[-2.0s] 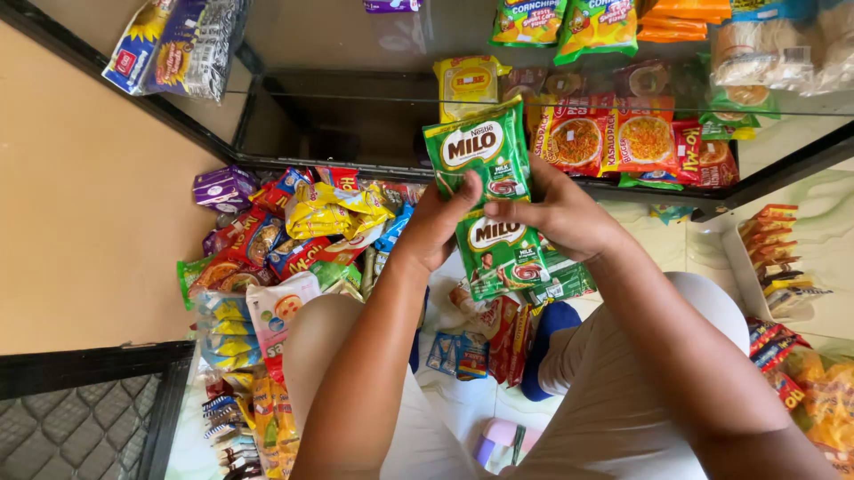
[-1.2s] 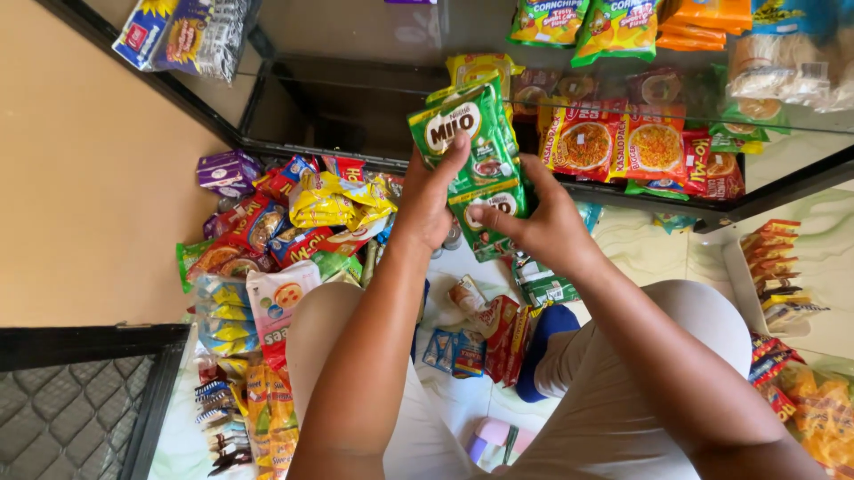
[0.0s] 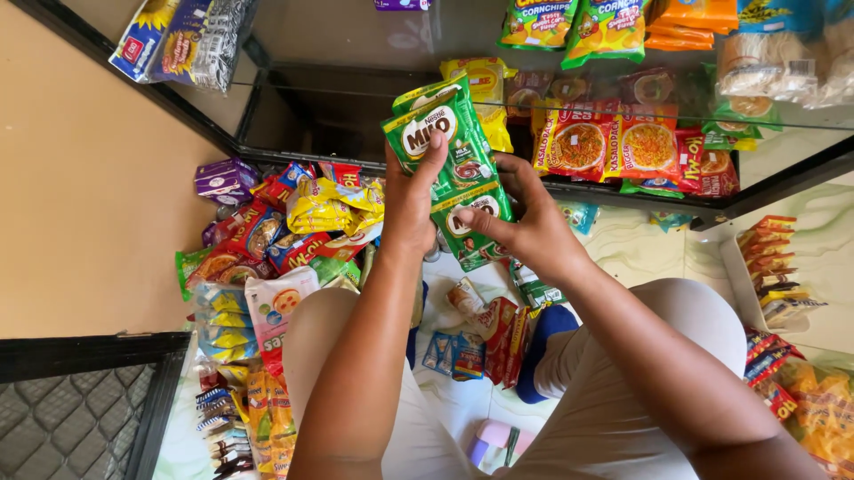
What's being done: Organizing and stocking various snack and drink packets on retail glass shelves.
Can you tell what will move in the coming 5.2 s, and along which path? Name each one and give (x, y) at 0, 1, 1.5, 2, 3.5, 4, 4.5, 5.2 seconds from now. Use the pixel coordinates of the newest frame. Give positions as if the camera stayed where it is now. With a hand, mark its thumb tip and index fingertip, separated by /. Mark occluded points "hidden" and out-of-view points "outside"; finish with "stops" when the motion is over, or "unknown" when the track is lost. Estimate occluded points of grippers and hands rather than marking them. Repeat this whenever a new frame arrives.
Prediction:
green Milo sachet bundle: (452, 173) (492, 178) (492, 195) (468, 79) outside hidden hidden hidden
gold and brown Fudgee Barr pack: (380, 272) (380, 272) (380, 272) (380, 272) (380, 272) (380, 272) (380, 272) (409, 264)
left hand: (438, 138)/(430, 115) (484, 160)/(466, 138) (496, 172)/(471, 155) (457, 67)/(452, 44) unknown
right hand: (464, 218)/(484, 160) (516, 162)/(515, 149) (512, 163)/(500, 165) (508, 48)/(489, 38) outside unknown

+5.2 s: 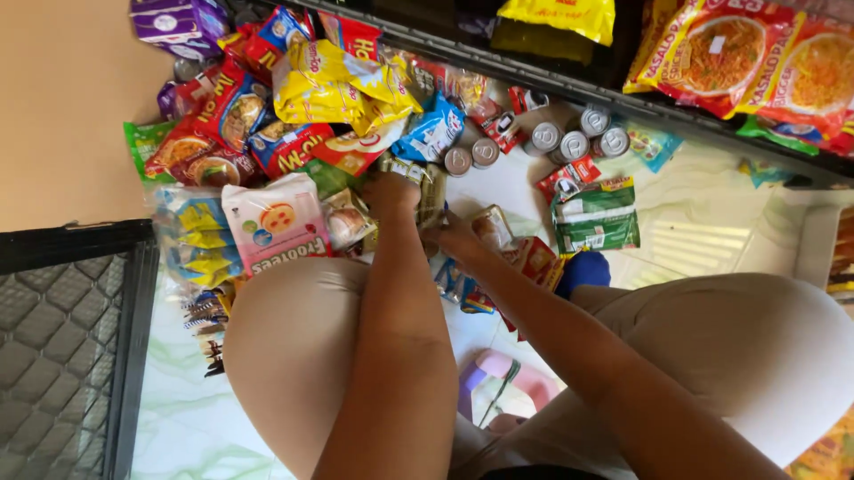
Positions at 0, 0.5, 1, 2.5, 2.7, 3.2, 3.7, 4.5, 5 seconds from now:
gold and brown Fudgee Barr pack: (419, 193) (446, 201) (585, 209) (695, 194) (689, 221) (723, 202) (627, 306) (685, 246) (674, 249)
left hand: (403, 186)/(378, 181) (428, 194)/(397, 172) (537, 104)/(513, 61) (524, 132)/(505, 43) (512, 122)/(499, 55) (519, 172)/(468, 50) (644, 209)/(618, 179) (633, 274)/(629, 157) (625, 237)/(614, 161)
right hand: (422, 234)/(430, 218) (442, 223)/(451, 214) (603, 196)/(591, 117) (853, 110)/(818, 95) outside outside (679, 216)/(691, 195) (774, 158)/(811, 149) outside

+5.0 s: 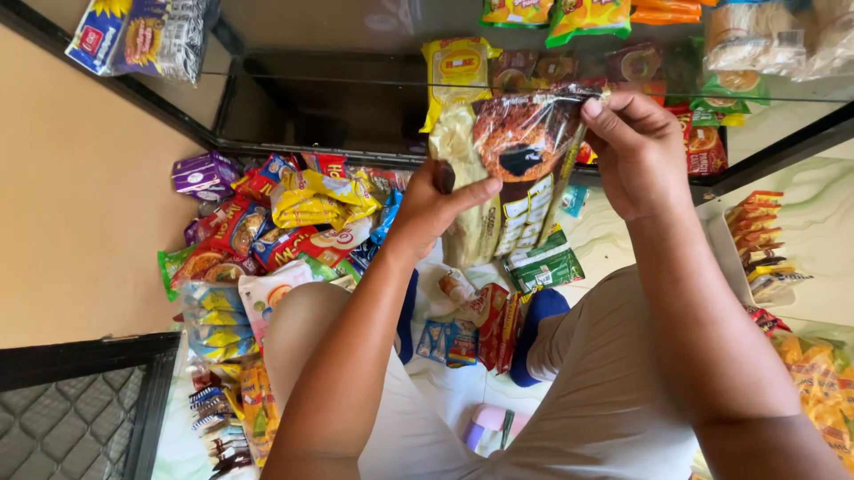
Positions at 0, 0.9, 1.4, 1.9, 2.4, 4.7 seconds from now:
gold and brown Fudgee Barr pack: (507, 173) (457, 117) (485, 116) (495, 132) (496, 142) hidden
left hand: (495, 185)/(486, 153) (416, 136)/(425, 111) (489, 177)/(472, 123) (495, 174)/(476, 129) (492, 177)/(475, 131) (569, 33)/(557, 43)
right hand: (598, 106)/(601, 102) (531, 173)/(530, 130) (537, 157)/(529, 124) (522, 170)/(519, 142) (514, 180)/(513, 148) (624, 11)/(625, 7)

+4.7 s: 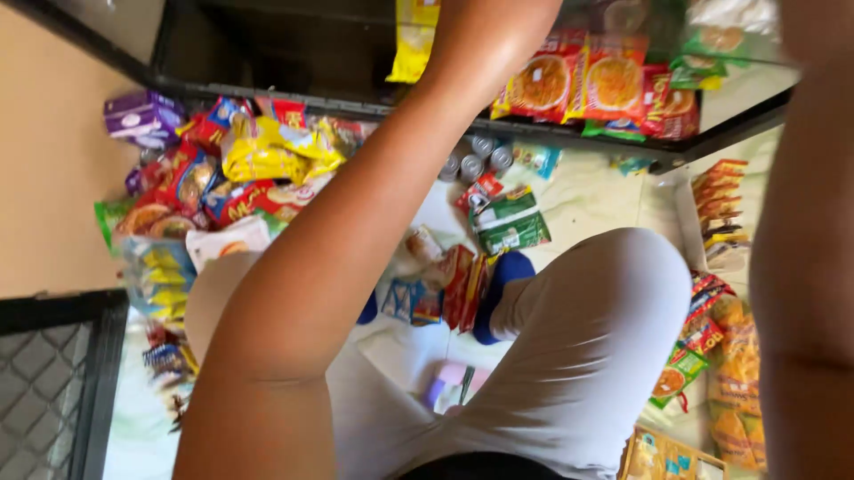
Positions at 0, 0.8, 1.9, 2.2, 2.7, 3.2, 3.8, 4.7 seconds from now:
Coffee mate creamer pouch: hidden (438, 246) (446, 112) (462, 115) (466, 102) (431, 108) (463, 115) (447, 184)
left hand: (538, 17)/(525, 27) (439, 252)/(435, 247) (430, 117)/(436, 118) (439, 140)/(444, 129) (424, 130)/(414, 114) (455, 167)/(452, 135) (442, 150)/(449, 133) (421, 134)/(435, 149)
right hand: (591, 2)/outside (463, 267)/(473, 250) (475, 136)/(466, 138) (488, 132)/(477, 136) (483, 128)/(477, 121) (470, 133)/(477, 115) (493, 129)/(491, 128) (472, 168)/(462, 154)

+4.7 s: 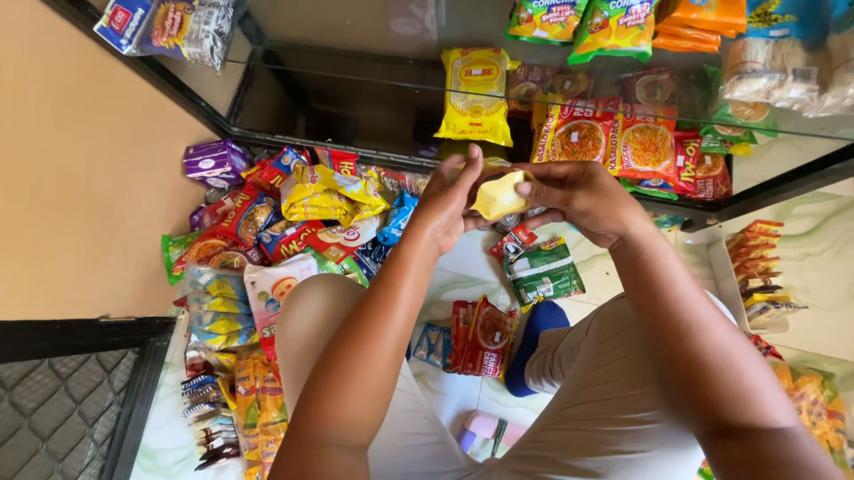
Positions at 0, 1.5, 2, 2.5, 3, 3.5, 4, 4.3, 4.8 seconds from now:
Coffee mate creamer pouch: (499, 197) (456, 141) (524, 130) (508, 151) (498, 163) (500, 167) (494, 170) (497, 166) (503, 128)
left hand: (478, 150)/(484, 167) (438, 126)/(414, 104) (467, 131)/(435, 81) (479, 136)/(484, 134) (485, 143)/(481, 140) (497, 154)/(487, 150) (481, 143)/(483, 130) (483, 141)/(482, 137) (465, 141)/(463, 137)
right hand: (528, 181)/(514, 170) (522, 193)/(517, 138) (510, 158)/(512, 130) (527, 147)/(522, 135) (521, 153)/(518, 137) (521, 156)/(519, 138) (537, 146)/(538, 137) (526, 155)/(523, 136) (524, 123)/(520, 115)

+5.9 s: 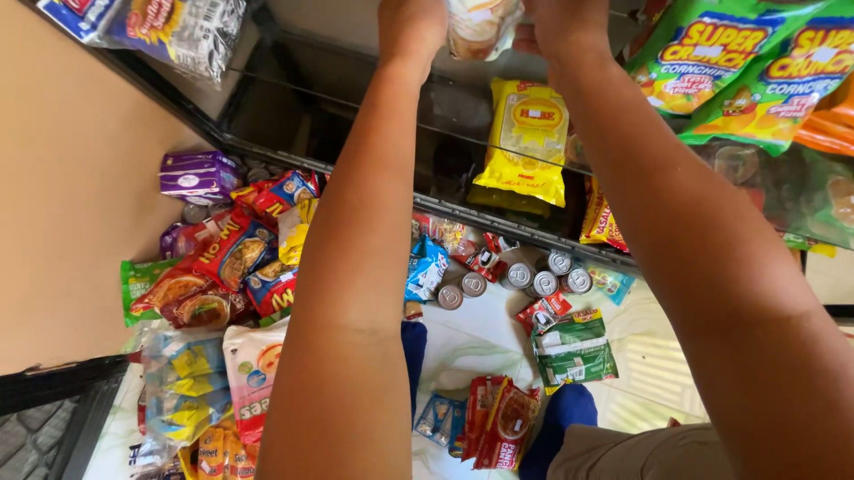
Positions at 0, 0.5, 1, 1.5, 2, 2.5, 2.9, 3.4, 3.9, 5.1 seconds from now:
Coffee mate creamer pouch: (482, 24) (480, 52) hidden hidden hidden hidden hidden hidden (493, 38) hidden
red Pancit Canton noodle packets: (500, 421) (500, 421) (500, 421) (498, 371) (505, 332) (726, 371) (674, 341) (656, 339) (696, 364) (707, 429)
left hand: (433, 3)/(437, 8) (443, 41)/(442, 47) (477, 162)/(469, 166) (493, 354)/(480, 341) (508, 304)/(499, 286) (563, 245)/(499, 192) (566, 255)/(551, 225) (574, 267)/(545, 228) (600, 291)/(564, 246) (588, 267)/(587, 256)
right hand: outside (520, 33)/(519, 39) (503, 172)/(497, 171) (509, 307)/(500, 298) (520, 339)/(511, 296) (644, 280)/(620, 249) (680, 272)/(681, 232) (629, 274)/(614, 260) (633, 285)/(618, 260) (657, 282)/(651, 272)

